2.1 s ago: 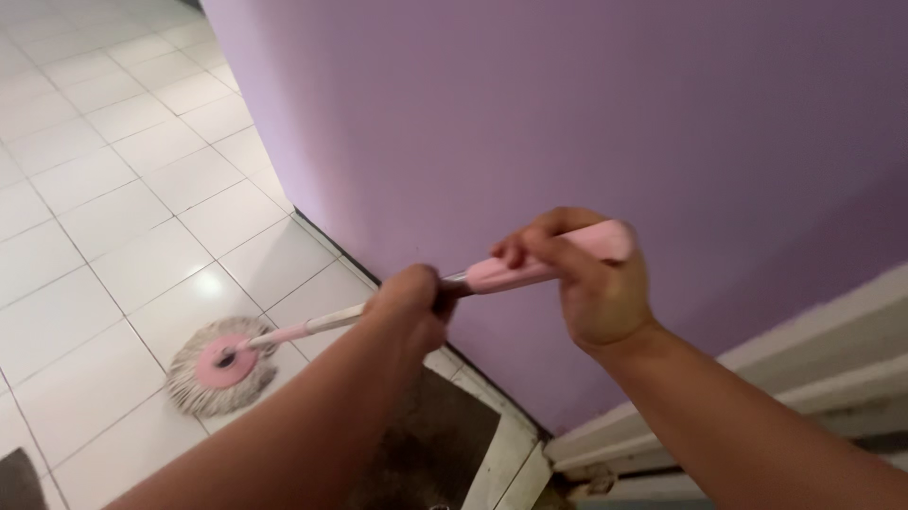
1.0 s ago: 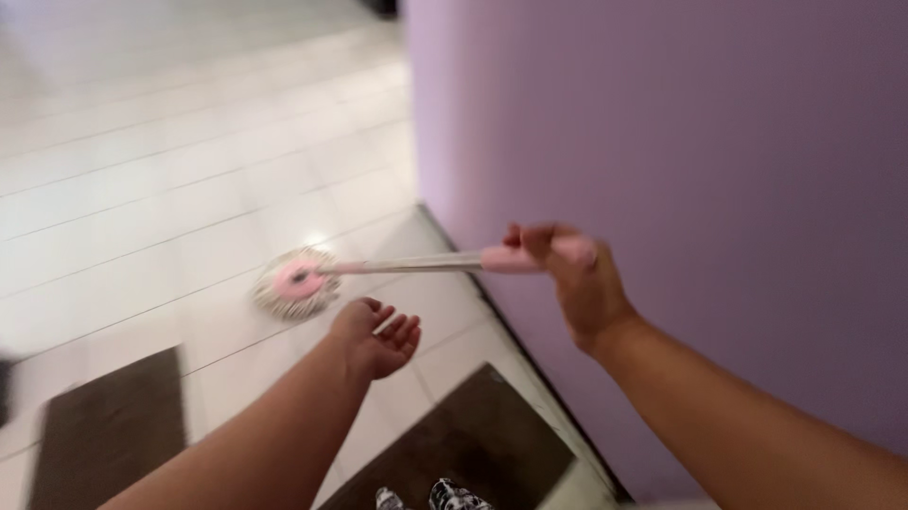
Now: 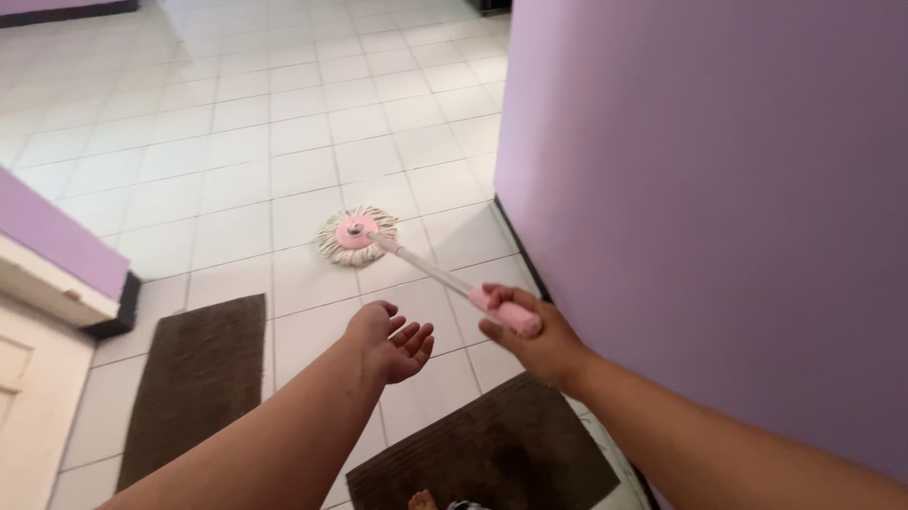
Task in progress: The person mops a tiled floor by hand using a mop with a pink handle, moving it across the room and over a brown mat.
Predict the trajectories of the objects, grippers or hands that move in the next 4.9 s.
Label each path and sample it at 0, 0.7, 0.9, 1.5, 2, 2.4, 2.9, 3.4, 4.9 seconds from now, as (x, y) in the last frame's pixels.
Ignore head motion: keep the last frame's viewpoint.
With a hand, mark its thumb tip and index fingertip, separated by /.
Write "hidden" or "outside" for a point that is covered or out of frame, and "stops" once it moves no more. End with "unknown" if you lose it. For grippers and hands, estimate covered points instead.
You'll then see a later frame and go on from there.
spin mop with pink handle: (430, 269) (677, 406) (712, 439) (563, 269) (664, 324) (663, 309) (577, 249) (720, 332) (591, 244)
left hand: (390, 312)/(405, 319) (639, 371)/(633, 376) (676, 404)/(669, 412) (538, 284)/(521, 303) (572, 288)/(561, 313) (602, 332)/(594, 346) (532, 266)/(529, 294) (660, 307)/(658, 316) (511, 336)/(525, 337)
right hand: (483, 324)/(489, 320) outside outside (631, 328)/(634, 335) outside (863, 368)/(854, 383) (639, 286)/(648, 288) outside (637, 227)/(640, 250)

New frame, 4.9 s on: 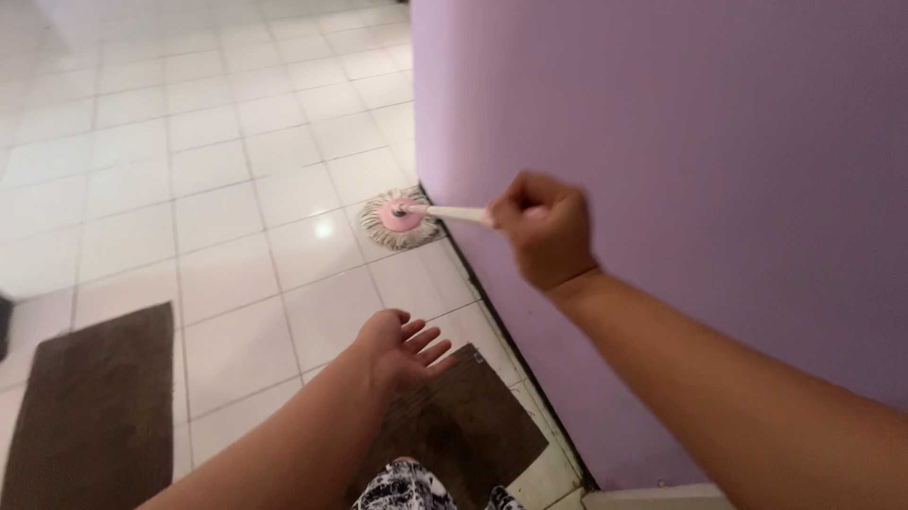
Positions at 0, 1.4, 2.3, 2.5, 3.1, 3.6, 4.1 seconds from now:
spin mop with pink handle: (454, 214) outside outside outside outside outside outside
left hand: (407, 320)/(425, 321) (430, 444)/(450, 434) (526, 479)/(550, 478) outside (486, 428)/(523, 428) (484, 439)/(507, 462) outside/(449, 507)
right hand: (498, 193)/(502, 217) outside outside outside unknown

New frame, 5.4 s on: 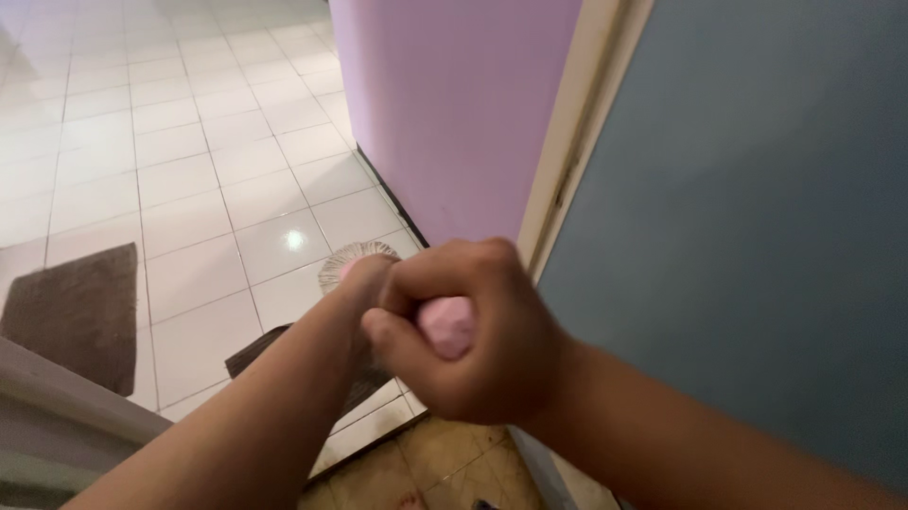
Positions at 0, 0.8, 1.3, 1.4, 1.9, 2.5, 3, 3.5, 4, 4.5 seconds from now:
spin mop with pink handle: (433, 319) (391, 250) (436, 262) (437, 260) (375, 210) (438, 271) (378, 303) (341, 310) (408, 273) (414, 272)
left hand: (392, 257)/(416, 273) (317, 305)/(346, 310) (376, 278)/(409, 288) (385, 277)/(416, 288) (354, 278)/(379, 287) (425, 261)/(446, 271) (372, 279)/(390, 286) (297, 298)/(314, 302) (370, 265)/(380, 267) (397, 259)/(404, 262)
right hand: (379, 327)/(399, 352) (403, 292)/(413, 299) (468, 254)/(484, 289) (461, 264)/(475, 288) (376, 224)/(384, 226) (454, 279)/(471, 294) (432, 334)/(454, 336) (418, 280)/(434, 310) (470, 248)/(475, 286) (448, 297)/(463, 302)

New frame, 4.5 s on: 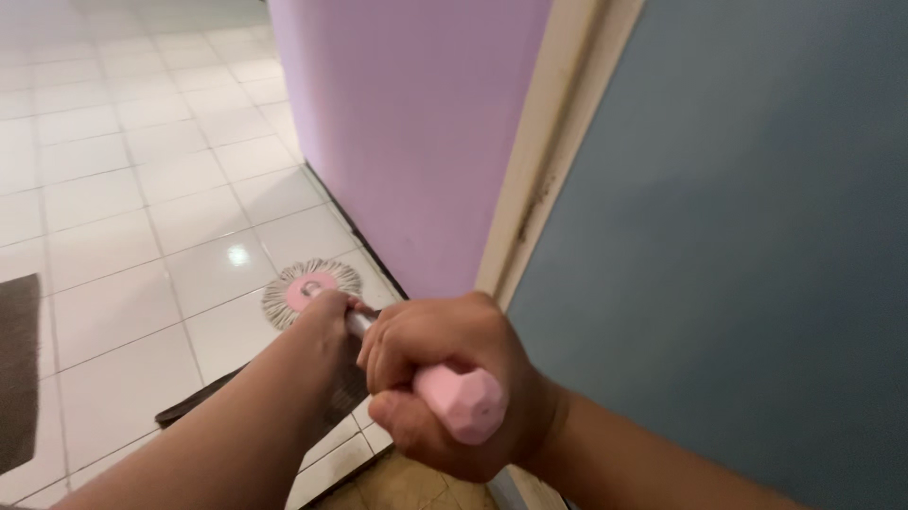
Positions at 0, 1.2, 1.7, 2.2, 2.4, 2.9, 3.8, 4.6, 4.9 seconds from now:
spin mop with pink handle: (360, 324) (298, 288) (179, 313) (309, 249) (305, 254) (322, 256) (270, 293) (331, 270) (337, 293)
left hand: (345, 296)/(354, 298) (262, 294)/(263, 293) (192, 352)/(234, 356) (262, 323)/(304, 329) (274, 289)/(314, 305) (295, 281)/(301, 281) (245, 332)/(243, 329) (329, 309)/(308, 298) (326, 325)/(312, 316)
right hand: (387, 403)/(407, 404) (380, 224)/(380, 250) (255, 339)/(260, 336) (473, 111)/(480, 135) (448, 156)/(447, 179) (445, 156)/(449, 169) (383, 173)/(383, 186) (476, 104)/(477, 125) (476, 151)/(481, 174)

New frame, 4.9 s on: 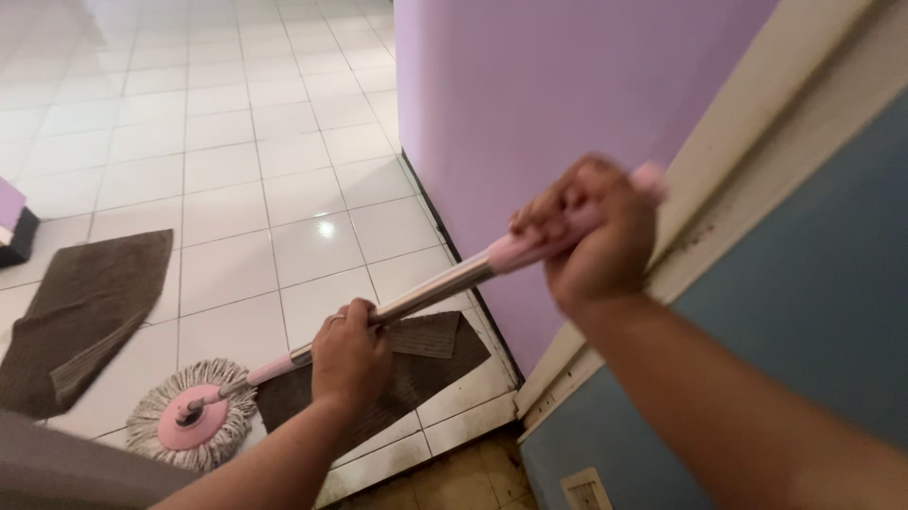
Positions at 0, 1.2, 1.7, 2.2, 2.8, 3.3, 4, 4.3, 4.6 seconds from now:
spin mop with pink handle: (400, 306) (382, 403) (333, 398) (418, 333) (327, 393) (417, 389) (383, 381) (398, 340) (435, 305)
left hand: (384, 329)/(372, 317) (366, 391)/(331, 382) (321, 391)/(294, 372) (273, 419)/(272, 418) (293, 371)/(318, 377) (369, 364)/(402, 374) (363, 346)/(356, 343) (382, 311)/(375, 315) (426, 285)/(425, 291)
right hand: (583, 177)/(584, 205) (561, 384)/(534, 410) (471, 382)/(454, 387) (632, 173)/(624, 199) (448, 388)/(435, 402) (653, 338)/(596, 371) (502, 398)/(482, 428) (521, 324)/(503, 341) (547, 294)/(521, 308)

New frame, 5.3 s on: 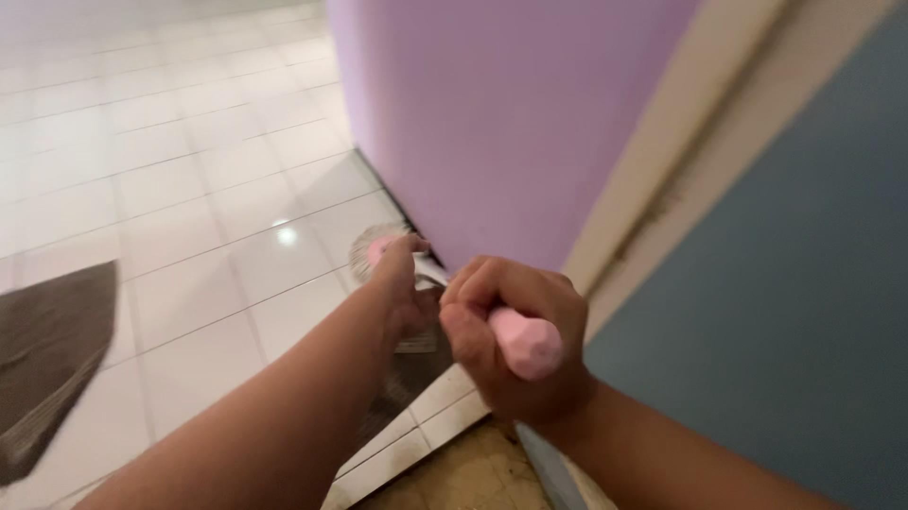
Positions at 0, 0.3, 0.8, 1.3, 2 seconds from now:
spin mop with pink handle: (431, 275) (416, 238) (469, 302) (539, 326) (613, 411)
left hand: (425, 251)/(428, 284) (362, 307)/(388, 321) (386, 320)/(403, 318) (437, 343)/(451, 338) (490, 357)/(510, 358)
right hand: (459, 311)/(476, 325) (446, 266)/(449, 268) (480, 293)/(491, 315) (599, 327)/(584, 345) (679, 444)/(684, 464)

